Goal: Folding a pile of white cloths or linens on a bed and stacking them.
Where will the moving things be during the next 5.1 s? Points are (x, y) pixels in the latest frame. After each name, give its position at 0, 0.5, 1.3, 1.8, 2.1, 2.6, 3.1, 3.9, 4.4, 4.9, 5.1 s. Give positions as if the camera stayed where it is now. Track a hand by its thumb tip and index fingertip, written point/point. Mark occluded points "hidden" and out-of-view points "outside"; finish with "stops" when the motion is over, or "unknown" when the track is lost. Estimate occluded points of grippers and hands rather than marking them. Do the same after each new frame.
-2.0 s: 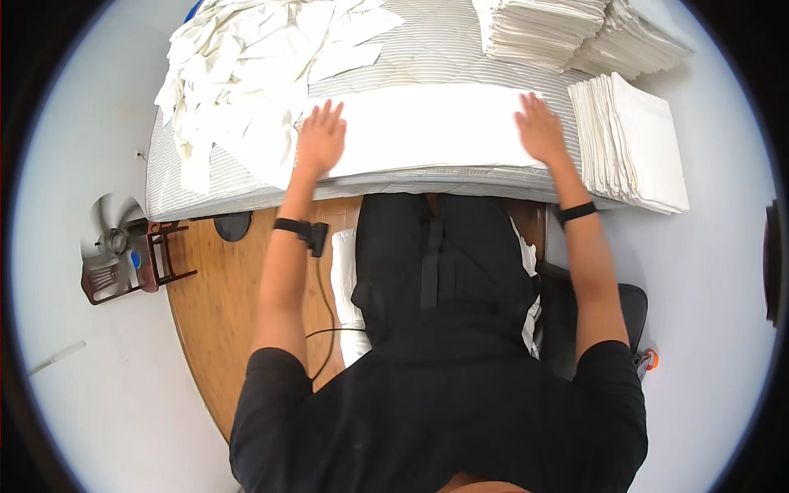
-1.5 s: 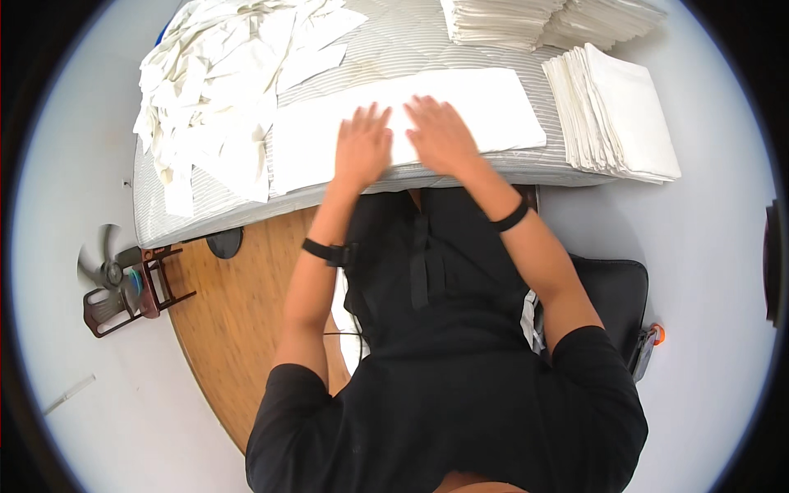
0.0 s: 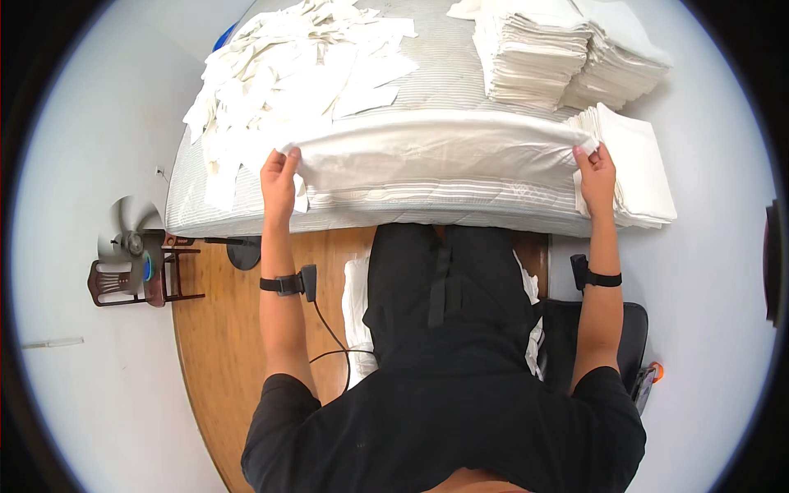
white cloth: (438, 148) (444, 156) (441, 153) (382, 158) (378, 162) (378, 160) (382, 160) (382, 160) (380, 160) (432, 174) (496, 139)
left hand: (300, 153)/(304, 148) (398, 144)/(398, 125) (337, 158)/(330, 150) (324, 157)/(334, 153) (337, 158)/(342, 157) (330, 163)/(320, 143) (352, 139)/(355, 115) (375, 148)/(373, 130) (341, 141)/(338, 124) (418, 144)/(423, 140) (449, 116)/(453, 106)
right hand: (576, 149)/(579, 136) (479, 131)/(478, 123) (546, 157)/(544, 163) (347, 125)/(351, 130) (407, 138)/(406, 142) (433, 145)/(434, 135) (392, 136)/(400, 110) (401, 152)/(414, 131) (429, 136)/(442, 133) (464, 168)/(463, 154) (546, 157)/(535, 132)

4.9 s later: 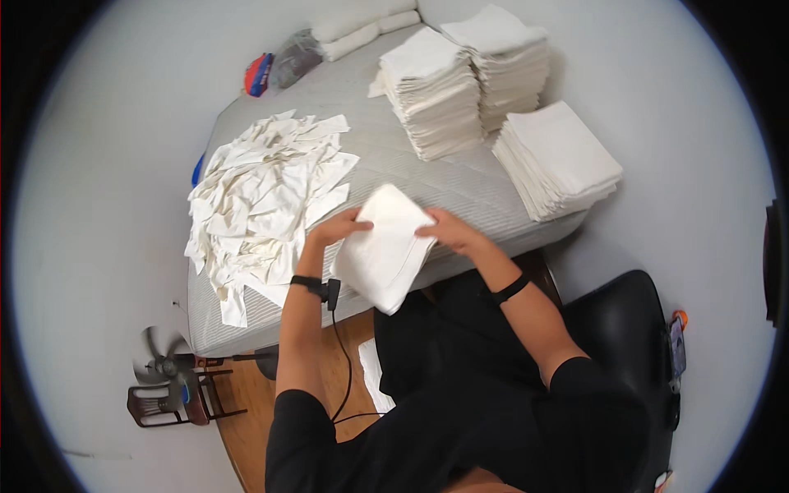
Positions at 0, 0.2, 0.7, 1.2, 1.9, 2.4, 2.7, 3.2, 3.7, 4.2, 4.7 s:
white cloth: (386, 248) (413, 199) (542, 123) (560, 138) stops
white cloth: hidden hidden hidden hidden hidden (259, 216) (248, 211) (275, 195) (333, 214) (380, 243) (395, 282)
left hand: (372, 226)/(377, 219) (378, 195)/(382, 183) (499, 104)/(493, 91) (550, 145)/(538, 144) (318, 247)/(323, 248) (248, 221)/(217, 230) (232, 224)/(229, 228) (308, 212)/(301, 220) (354, 247)/(359, 245) (331, 238)/(314, 237) (375, 404)/(383, 410)
right hand: (414, 230)/(411, 218) (467, 190)/(453, 172) (575, 115)/(574, 102) (583, 129)/(585, 123) (417, 220)/(417, 213) (388, 233)/(396, 233) (379, 233)/(388, 234) (392, 228)/(400, 229) (383, 232)/(396, 242) (461, 262)/(458, 270) (512, 288)/(524, 292)

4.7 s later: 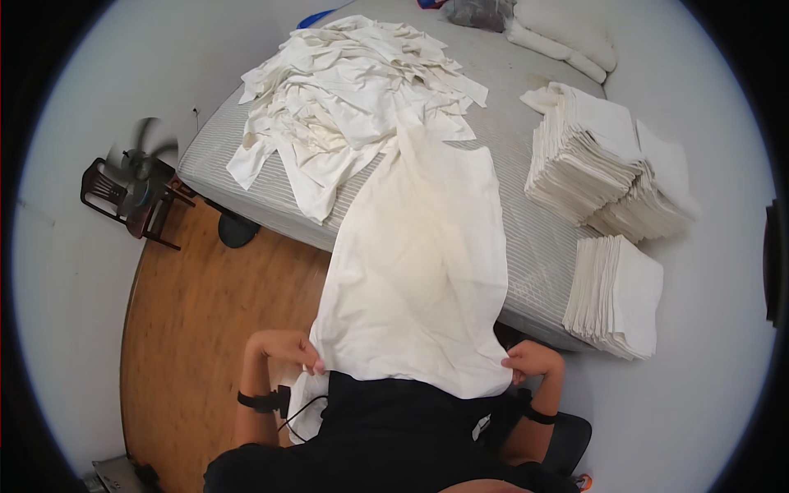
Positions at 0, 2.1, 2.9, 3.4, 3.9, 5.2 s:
white cloth: (422, 271) (434, 278) (442, 272) (445, 240) (447, 241) (439, 242)
left hand: (320, 363)/(320, 372) (334, 321)/(326, 330) (280, 215)/(300, 223) (364, 195)/(351, 181) (351, 200)/(336, 206) (361, 166)/(359, 167)
right hand: (503, 361)/(508, 371) (491, 362)/(488, 363) (582, 313)/(574, 308) (534, 259)/(543, 260) (493, 321)/(503, 325) (538, 231)/(538, 235)

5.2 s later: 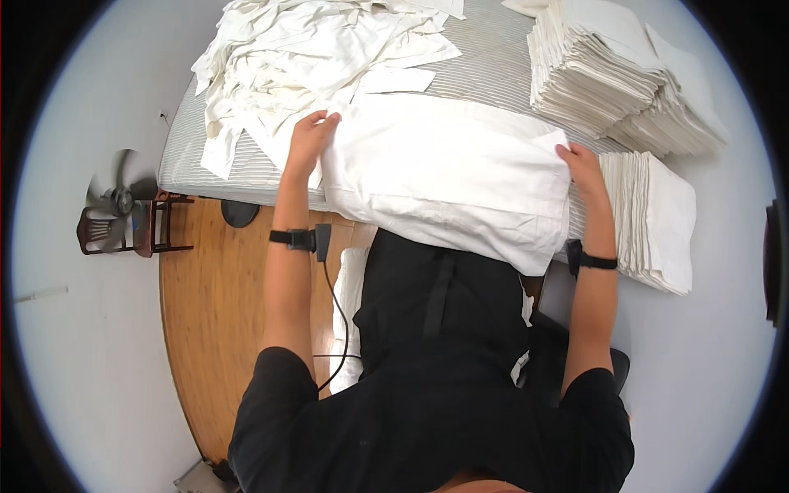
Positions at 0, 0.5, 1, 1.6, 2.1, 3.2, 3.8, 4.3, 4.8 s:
white cloth: (446, 176) (453, 175) (470, 167) (521, 75) (459, 196) (456, 181) (453, 191) (458, 173) (461, 151)
left hand: (338, 116)/(336, 117) (363, 98)/(356, 104) (270, 96)/(273, 91) (182, 34)/(183, 21) (323, 243)/(329, 227) (328, 143)/(330, 136) (348, 230)/(350, 222) (297, 139)/(329, 130) (334, 132)/(348, 130)
right hand: (556, 149)/(556, 153) (556, 128)/(554, 133) (657, 162)/(653, 151) (729, 176)/(729, 158) (558, 288)/(555, 284) (576, 187)/(575, 213) (548, 274)/(547, 261) (612, 199)/(600, 190) (575, 167)/(562, 163)

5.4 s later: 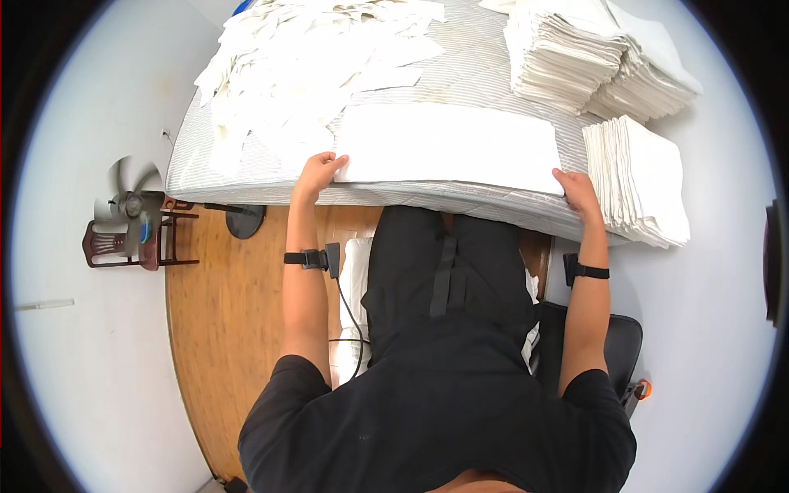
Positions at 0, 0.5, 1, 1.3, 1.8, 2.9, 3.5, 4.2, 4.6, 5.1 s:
white cloth: (448, 145) (449, 147) (449, 147) (449, 147) (449, 148) (451, 159) (456, 159) (400, 148) (403, 149) (397, 153)
left hand: (348, 158)/(342, 168) (377, 144)/(368, 131) unknown
right hand: (554, 170)/(561, 188) (536, 157)/(545, 154) (502, 142)/(517, 124) (529, 139)/(550, 128) (551, 162)/(555, 172) (466, 140)/(468, 127) (563, 174)/(568, 181) (371, 116)/(381, 126) (379, 165)/(383, 164) (419, 144)/(440, 120)

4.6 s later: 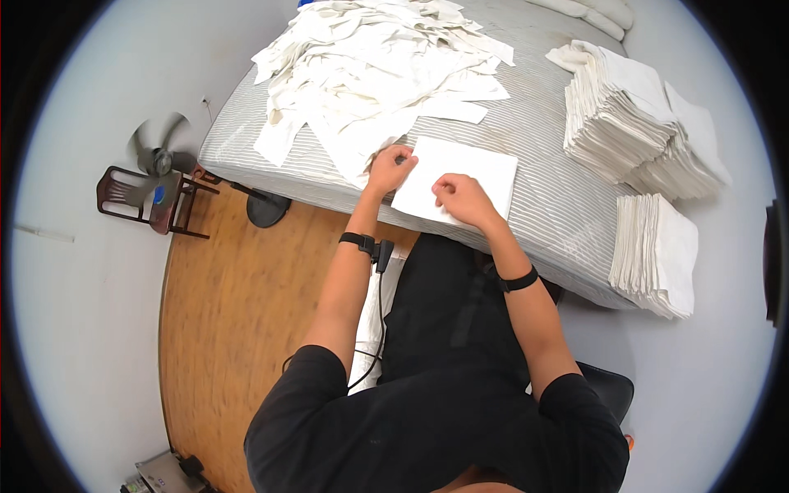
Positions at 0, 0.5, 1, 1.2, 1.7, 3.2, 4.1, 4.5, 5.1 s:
white cloth: (459, 181) (451, 183) (462, 180) (462, 185) (462, 185) (462, 185) (475, 187) (507, 200) (712, 271)
left hand: (416, 159)/(410, 161) (411, 158)/(405, 156) (415, 155)/(409, 148) (420, 152)/(415, 130) (504, 175)/(511, 162) (512, 170)/(518, 157) (487, 154)/(480, 147) (525, 182)/(537, 175) (717, 227)/(725, 209)
right hand: (434, 191)/(436, 190) (472, 180)/(495, 161) (503, 204)/(521, 183) (511, 226)/(527, 203) (494, 230)/(496, 202) (480, 194)/(507, 181) (475, 223)/(457, 234) (490, 250)/(478, 247) (701, 296)/(703, 284)

